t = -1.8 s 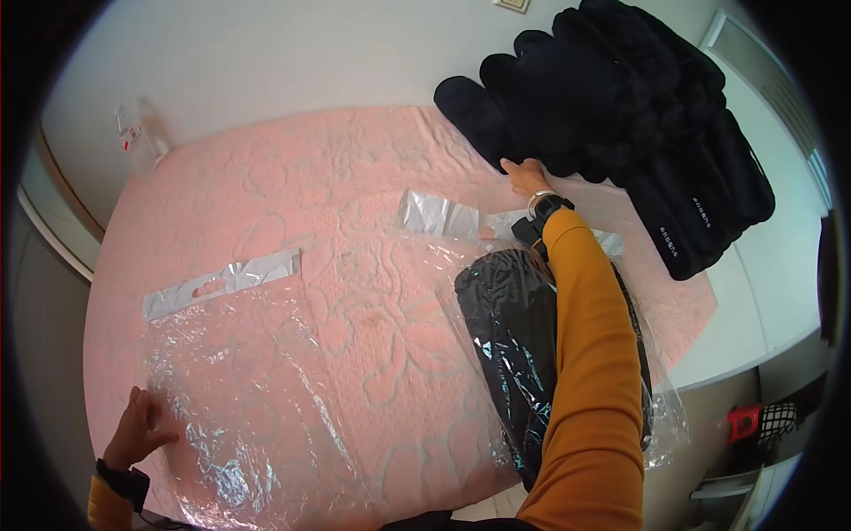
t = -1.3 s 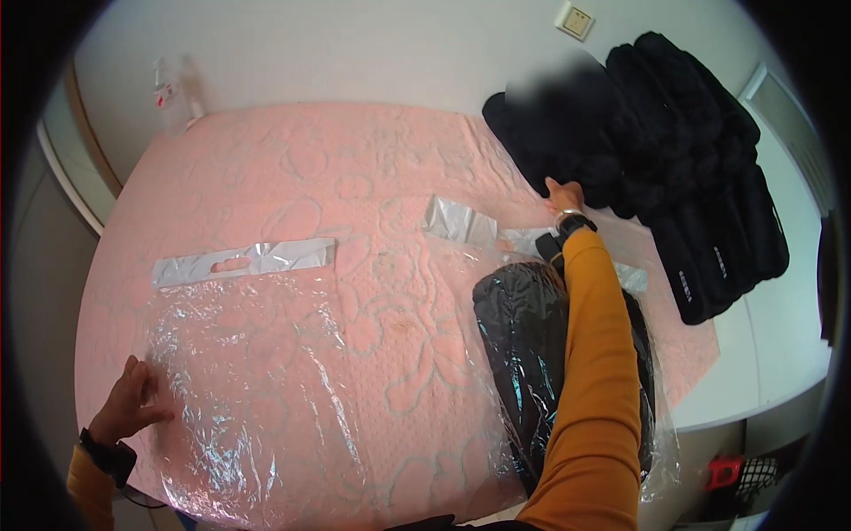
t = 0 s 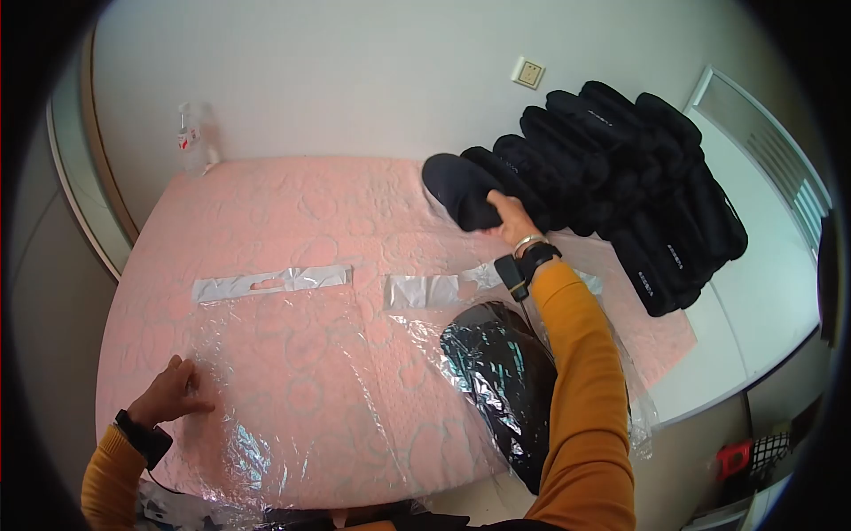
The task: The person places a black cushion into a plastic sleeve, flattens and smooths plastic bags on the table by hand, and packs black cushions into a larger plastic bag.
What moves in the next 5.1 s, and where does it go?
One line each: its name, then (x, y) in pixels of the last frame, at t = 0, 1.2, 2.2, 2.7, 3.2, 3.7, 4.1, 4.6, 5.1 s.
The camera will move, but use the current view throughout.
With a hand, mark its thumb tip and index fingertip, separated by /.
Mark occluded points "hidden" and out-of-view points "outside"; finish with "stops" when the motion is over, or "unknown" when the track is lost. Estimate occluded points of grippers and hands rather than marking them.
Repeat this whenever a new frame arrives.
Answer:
black cushion with white lettering: (463, 190) (166, 466) (213, 461) (215, 464) (195, 466) (196, 470) (207, 477) (212, 476) (209, 496)
left hand: (209, 411)/(192, 385) (164, 484)/(151, 379) (221, 503)/(173, 416) (213, 513)/(155, 426) (145, 430)/(150, 395) (134, 432)/(150, 416) (133, 442)/(163, 426) (166, 484)/(147, 416) (170, 483)/(143, 431)
right hand: (478, 194)/(484, 200) (274, 437)/(256, 365) (268, 403)/(265, 372) (296, 376)/(311, 351) (291, 438)/(294, 397) (320, 413)/(304, 389) (326, 438)/(322, 380) (364, 427)/(348, 391) (311, 459)/(311, 418)

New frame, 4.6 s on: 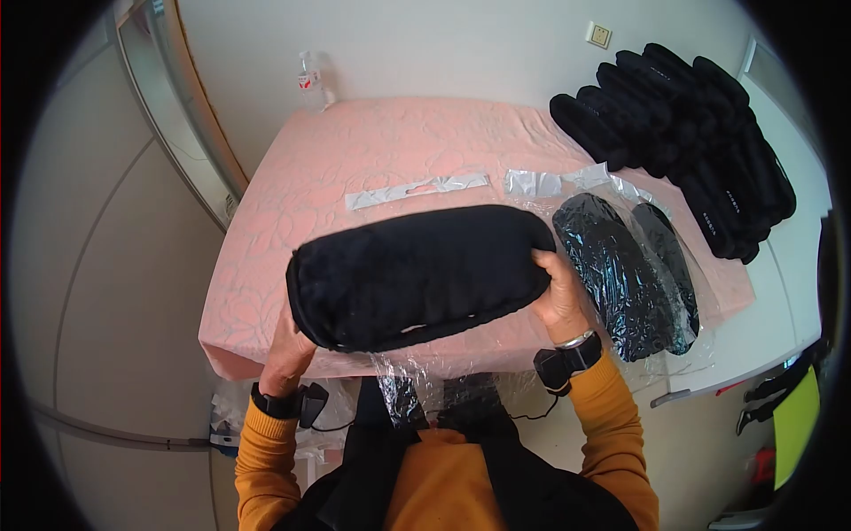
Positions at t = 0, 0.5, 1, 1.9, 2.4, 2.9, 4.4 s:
black cushion with white lettering: (420, 276) (408, 301) (415, 290) (413, 290) (427, 310) (434, 329) (271, 315)
left hand: (338, 318)/(317, 267) (339, 321)/(315, 275) (341, 324)/(323, 295) (343, 336)/(324, 286) (346, 331)/(323, 280) (341, 370)/(359, 342) (226, 386)/(235, 366)
right hand: (534, 248)/(514, 232) (497, 270)/(484, 254) (513, 240)/(489, 238) (512, 279)/(504, 212) (497, 279)/(489, 238) (495, 298)/(488, 260) (407, 340)/(400, 295)

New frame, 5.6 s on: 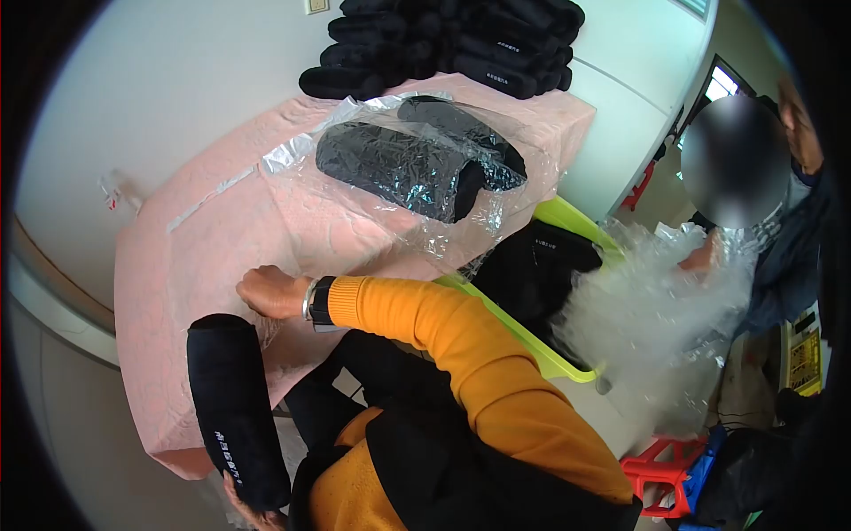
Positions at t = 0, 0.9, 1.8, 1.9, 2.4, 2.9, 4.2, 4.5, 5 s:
black cushion with white lettering: (235, 409) (224, 412) (194, 315) (194, 294) (205, 271) (220, 261) (389, 118) stops
clear plastic bag with white handle strip: (253, 259) (201, 282) (159, 253) (169, 240) (213, 262) (219, 250) (387, 132) stops
left hand: (246, 498)/(220, 471) (221, 481)/(214, 460) (188, 393)/(190, 372) (195, 365)/(190, 349) (199, 333)/(204, 322) (235, 334)/(232, 321) (287, 371)/(290, 362) (287, 380)/(290, 366) (266, 397)/(266, 384)
right hand: (262, 301)/(262, 300) (213, 296)/(209, 293) (221, 360)/(204, 355) (225, 361)/(209, 355) (245, 259)/(256, 228) (246, 291)/(237, 275) (467, 82)/(461, 60) (475, 143)/(480, 148) (294, 329)/(259, 309)

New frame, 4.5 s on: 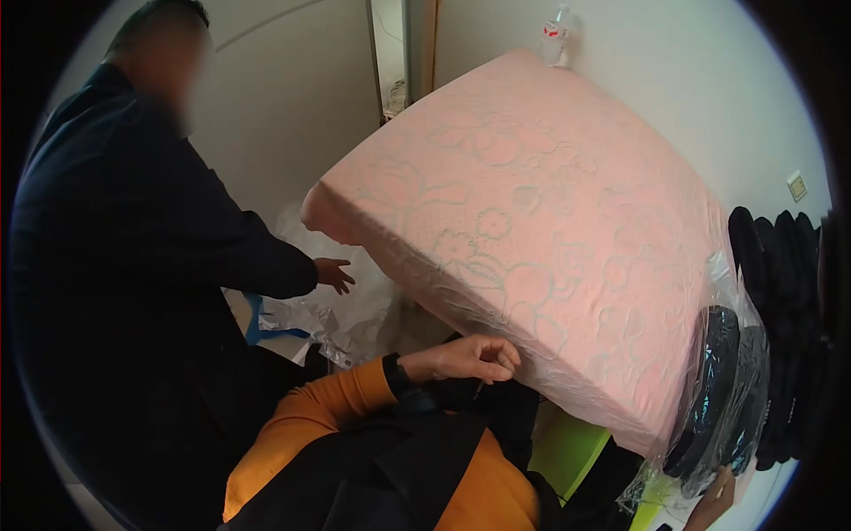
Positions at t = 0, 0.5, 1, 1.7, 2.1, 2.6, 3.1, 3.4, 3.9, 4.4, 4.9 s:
clear plastic bag with white handle strip: hidden hidden hidden (319, 271) (262, 228) (498, 184) (545, 233) (535, 238) (541, 238) (522, 259) (531, 253)
left hand: (506, 377)/(518, 369) (474, 349)/(485, 338) (321, 316)/(320, 318) (318, 306)/(319, 315) (277, 220)/(278, 220) (539, 359)/(547, 337) (470, 220)/(459, 184) (451, 183)/(437, 141) (431, 180)/(429, 178) (396, 176)/(394, 185) (406, 182)/(403, 187)
right hand: (724, 470)/(719, 469) (569, 382)/(586, 343) (559, 352)/(574, 305) (558, 339)/(573, 296) (558, 347)/(579, 301) (594, 335)/(599, 307) (623, 346)/(623, 328) (650, 334)/(642, 318) (653, 319)/(637, 311) (666, 302)/(657, 299) (670, 298)/(664, 295)

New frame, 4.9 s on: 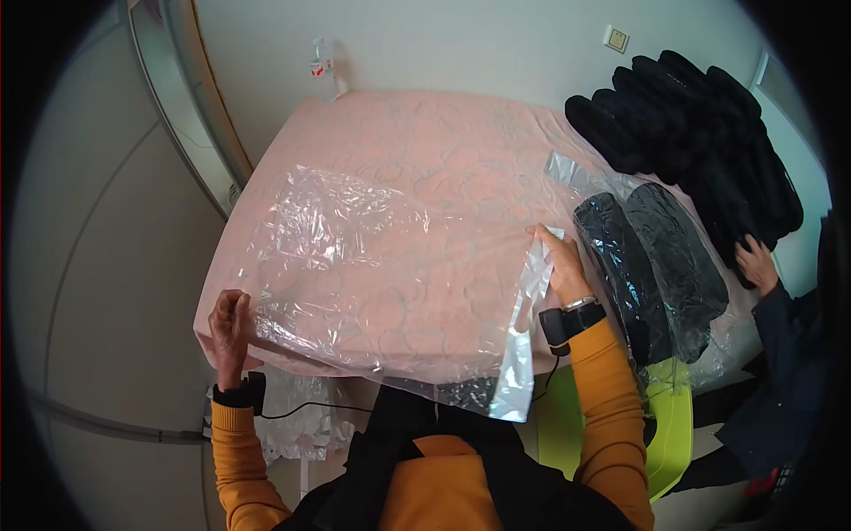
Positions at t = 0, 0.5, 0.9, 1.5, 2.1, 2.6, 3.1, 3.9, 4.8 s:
clear plastic bag with white handle strip: (388, 281) (391, 273) (370, 269) (370, 269) (426, 243) (442, 251) (424, 261) (396, 274) (426, 265)
left hand: (245, 297)/(246, 302) (258, 308)/(258, 311) (330, 326)/(320, 291) (339, 333)/(316, 283) (384, 377)/(376, 337) (345, 350)/(350, 336) (361, 386)/(372, 376) (319, 413)/(330, 404) (322, 372)/(332, 364)
right hand: (538, 231)/(532, 232) (482, 360)/(491, 306) (473, 345)/(473, 308) (457, 355)/(460, 298) (449, 348)/(457, 310) (505, 339)/(513, 308) (469, 342)/(473, 328) (509, 244)/(502, 264) (379, 346)/(377, 303)

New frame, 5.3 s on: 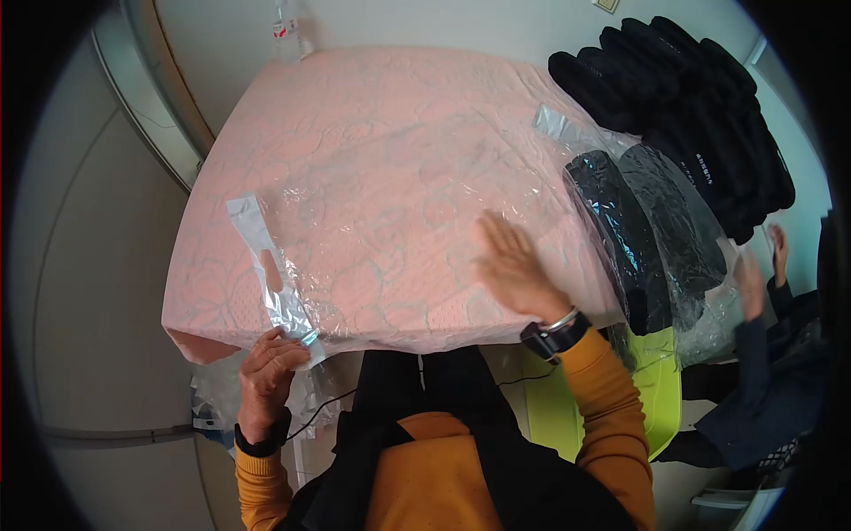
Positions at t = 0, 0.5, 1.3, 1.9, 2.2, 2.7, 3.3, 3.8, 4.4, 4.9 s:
clear plastic bag with white handle strip: (406, 226) (382, 241) (342, 244) (342, 244) (328, 249) (336, 255) (331, 257) (352, 247) stops
left hand: (297, 358)/(304, 357) (248, 374)/(249, 372) (441, 348)/(426, 299) (311, 342)/(269, 293) (315, 348)/(278, 312) (396, 344)/(389, 311) (449, 330)/(437, 288) (471, 323)/(452, 268) (230, 299)/(206, 269) (464, 315)/(449, 256)
right hand: (476, 265)/(485, 221) (482, 313)/(481, 284) (433, 321)/(428, 265) (437, 342)/(424, 283) (464, 294)/(449, 266) (454, 375)/(456, 332) (475, 334)/(473, 322) (451, 303)/(458, 251) (478, 303)/(490, 246) (454, 303)/(463, 241)

